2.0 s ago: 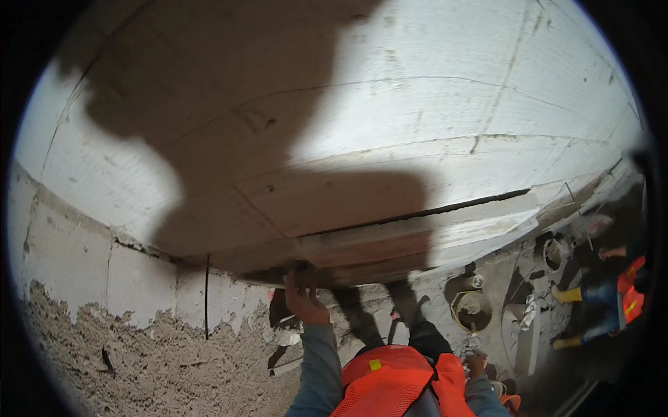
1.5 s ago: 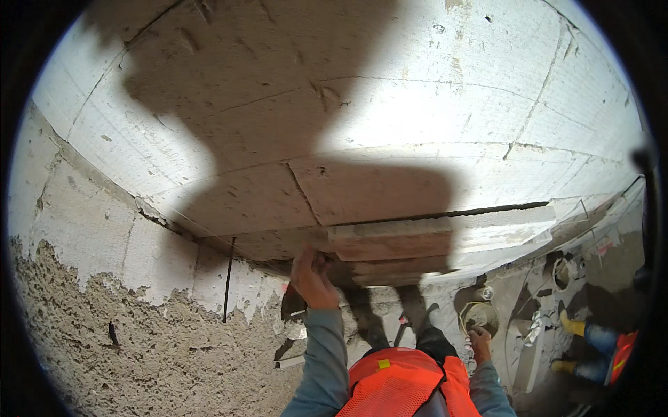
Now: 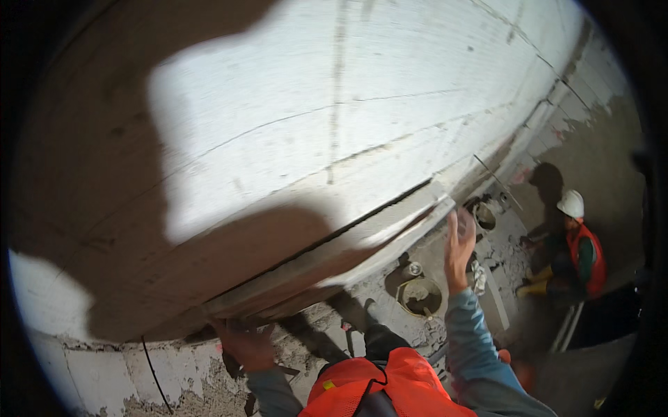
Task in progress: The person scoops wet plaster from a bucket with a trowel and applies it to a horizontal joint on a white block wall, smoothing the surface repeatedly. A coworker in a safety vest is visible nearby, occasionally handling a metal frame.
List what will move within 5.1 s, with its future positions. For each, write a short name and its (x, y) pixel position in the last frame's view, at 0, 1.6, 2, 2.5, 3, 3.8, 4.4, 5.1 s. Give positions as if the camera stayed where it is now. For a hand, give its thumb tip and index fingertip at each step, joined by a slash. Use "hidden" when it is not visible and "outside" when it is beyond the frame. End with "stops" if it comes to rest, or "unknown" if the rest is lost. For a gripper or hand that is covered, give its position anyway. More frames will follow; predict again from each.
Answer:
pointed masonry trowel with wooden handle: (422, 303) (422, 303) (422, 303) (422, 303) (422, 303) (422, 303) (423, 305) (447, 337)
left hand: (208, 322)/(226, 307) (334, 374)/(329, 372) (344, 392)/(338, 391) (329, 397)/(327, 392) (277, 410)/(276, 407) (366, 392)/(352, 375) outside outside
right hand: (449, 217)/(454, 212) (414, 401)/(414, 403) (389, 400)/(402, 385) (370, 412)/(373, 408) outside (437, 365)/(436, 369) (421, 313)/(425, 316) (445, 355)/(448, 350)

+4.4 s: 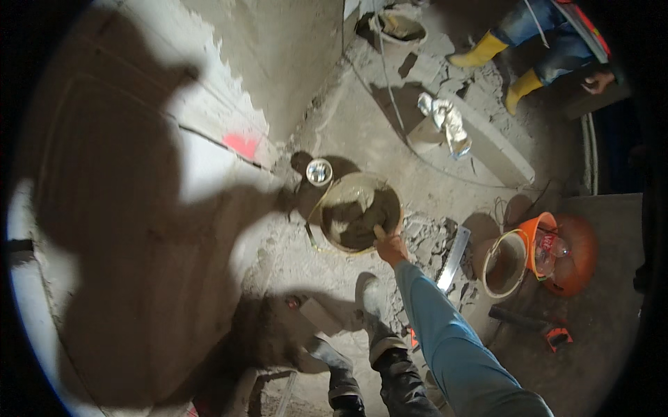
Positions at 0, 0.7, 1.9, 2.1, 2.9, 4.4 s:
pointed masonry trowel with wooden handle: (371, 222) (438, 272) hidden hidden (395, 348) (411, 309)
right hand: (375, 237)/(389, 231) (451, 299)/(452, 286) (476, 402)/(491, 389) (479, 398)/(483, 377) (417, 374)/(426, 360) (422, 328)/(438, 312)

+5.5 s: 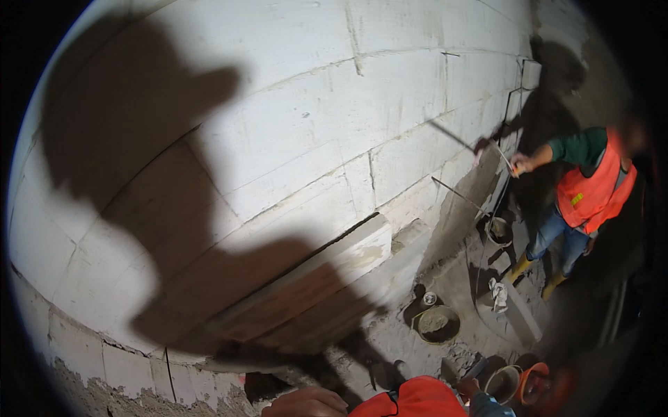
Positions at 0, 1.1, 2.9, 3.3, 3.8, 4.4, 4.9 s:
pointed masonry trowel with wooden handle: (452, 376) (453, 388) (421, 300) (373, 203) (371, 194) (382, 246) (424, 321)
left hand: outside outside outside outside outside outside outside/(343, 416)
right hand: (449, 388)/(457, 387) (450, 402)/(456, 399) (423, 347)/(426, 339) (376, 256)/(383, 240) (371, 246)/(380, 231) (385, 290)/(391, 281) (433, 374)/(434, 373)

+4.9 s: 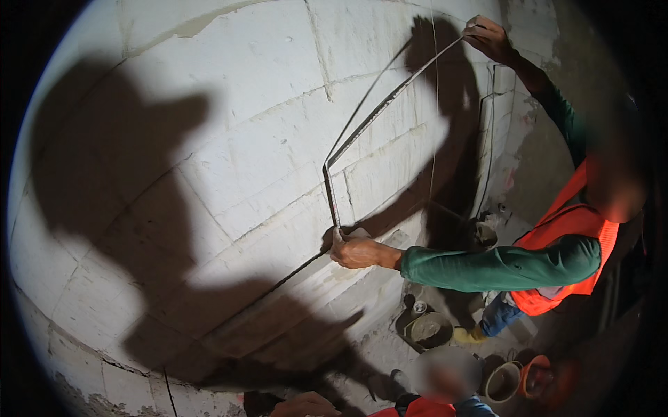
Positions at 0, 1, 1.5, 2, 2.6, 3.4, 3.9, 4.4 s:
pointed masonry trowel with wooden handle: (412, 326) (454, 386) (457, 390) (454, 390) (432, 387) (397, 364) (387, 357) (174, 324)
left hand: (337, 416)/(337, 412) (336, 408)/(338, 399) unknown
right hand: (428, 377)/(429, 376) (446, 399)/(446, 405) (445, 400)/(448, 401) (428, 350)/(425, 364) (313, 197)/(315, 189) (390, 238)/(378, 236) (395, 379)/(399, 370) (216, 365)/(199, 338)

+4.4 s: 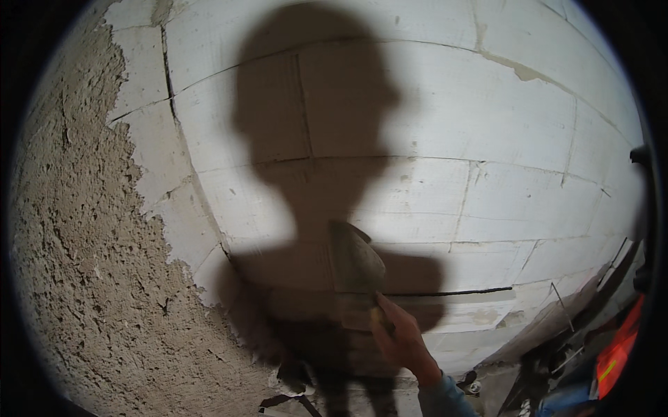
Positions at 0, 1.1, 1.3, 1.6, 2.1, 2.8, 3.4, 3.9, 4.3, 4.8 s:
pointed masonry trowel with wooden handle: (362, 270) (453, 262) (499, 262) (538, 264) (476, 270) (326, 272) (308, 285) (323, 345) outside outside
left hand: outside outside outside (345, 416)/outside outside outside outside outside outside (223, 408)/(231, 401)
right hand: (373, 325)/(377, 295) (455, 320)/(465, 290) (497, 319)/(504, 294) (527, 314)/(534, 295) (461, 325)/(476, 303) (313, 324)/(319, 321) (290, 318)/(298, 317) (310, 371)/(320, 362) outside outside

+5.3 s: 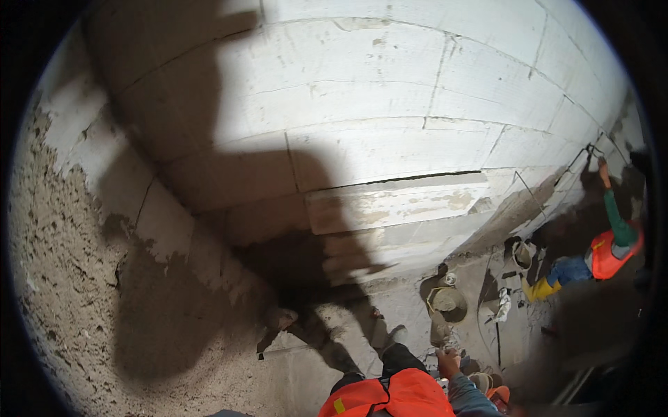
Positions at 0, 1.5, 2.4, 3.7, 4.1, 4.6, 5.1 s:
pointed masonry trowel with wooden handle: (441, 334) (452, 349) (524, 234) (521, 166) (518, 160) (518, 166) (399, 191)
right hand: (438, 356)/(441, 359) (443, 367)/(442, 374) (499, 257)/(501, 255) (495, 175)/(496, 164) (493, 174)/(495, 165) (482, 169)/(486, 164) (345, 199)/(348, 186)

